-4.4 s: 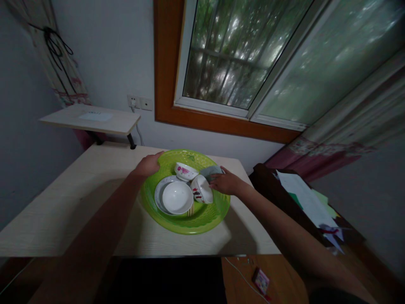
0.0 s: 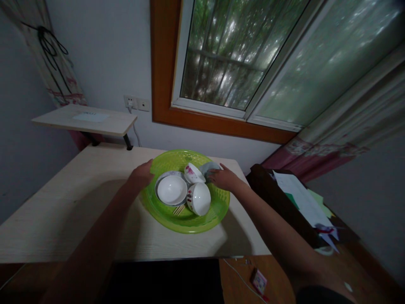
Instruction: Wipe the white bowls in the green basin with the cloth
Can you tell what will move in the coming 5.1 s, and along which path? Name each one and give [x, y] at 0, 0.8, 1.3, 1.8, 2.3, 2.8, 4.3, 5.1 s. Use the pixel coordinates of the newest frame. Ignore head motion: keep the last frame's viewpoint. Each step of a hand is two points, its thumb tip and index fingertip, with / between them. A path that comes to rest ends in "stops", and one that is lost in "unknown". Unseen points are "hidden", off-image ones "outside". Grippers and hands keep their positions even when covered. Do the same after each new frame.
grey-blue cloth: [210, 170] [215, 178] [215, 176] [214, 177] [217, 178] [206, 164] [221, 178] [218, 175]
right hand: [212, 180]/[209, 182] [214, 192]/[215, 198] [214, 186]/[216, 193] [214, 189]/[215, 195] [215, 191]/[217, 197] [212, 172]/[203, 170] [212, 193]/[216, 197] [211, 185]/[208, 186]

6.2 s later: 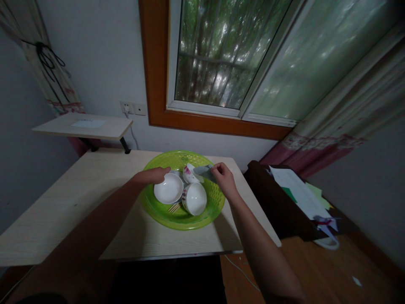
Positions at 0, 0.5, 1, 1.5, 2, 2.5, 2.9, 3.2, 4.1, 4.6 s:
grey-blue cloth: [204, 171] [205, 169] [206, 167] [186, 153] [176, 159] [176, 156] [176, 157] [175, 159] [176, 159] [170, 160]
plain white bowl: [168, 189] [169, 172] [173, 159] stops
left hand: [163, 181]/[168, 178] [162, 169]/[165, 163] [167, 155]/[170, 154] [171, 147]/[169, 149] [167, 149]/[168, 148] [172, 149]/[172, 150] [170, 148]/[171, 149] stops

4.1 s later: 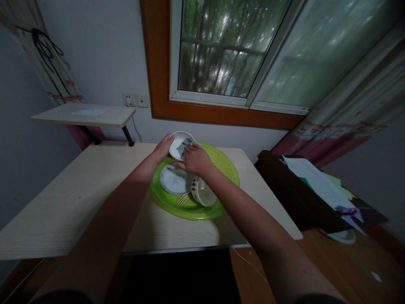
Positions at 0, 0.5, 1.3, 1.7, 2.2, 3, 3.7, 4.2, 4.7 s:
grey-blue cloth: [184, 148] [178, 148] [180, 147] [182, 146] [179, 152] [183, 146] [178, 154] [177, 151] [183, 145]
right hand: [173, 164]/[184, 153] [172, 168]/[174, 153] [170, 171]/[171, 153] [171, 166]/[180, 148] [172, 170]/[179, 161] [170, 165]/[178, 147] [170, 172]/[175, 160] [174, 167]/[171, 153] [177, 163]/[181, 146]

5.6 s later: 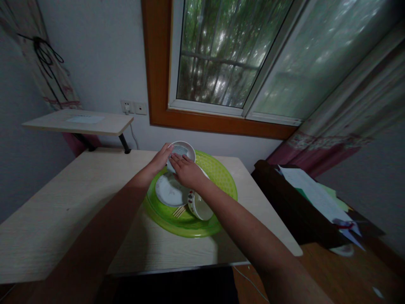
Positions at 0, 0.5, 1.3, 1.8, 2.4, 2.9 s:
grey-blue cloth: [178, 155] [180, 156] [170, 164] [181, 155] [171, 166] [180, 157]
right hand: [175, 172]/[169, 160] [180, 167]/[180, 162] [165, 178]/[167, 164] [173, 167]/[180, 158] [167, 178]/[167, 165] [177, 170]/[180, 160]

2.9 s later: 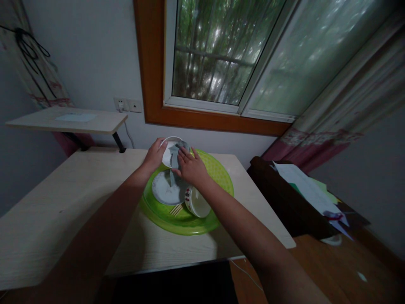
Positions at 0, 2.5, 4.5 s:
right hand: [174, 168]/[176, 158] [165, 175]/[169, 164] [176, 166]/[172, 165]

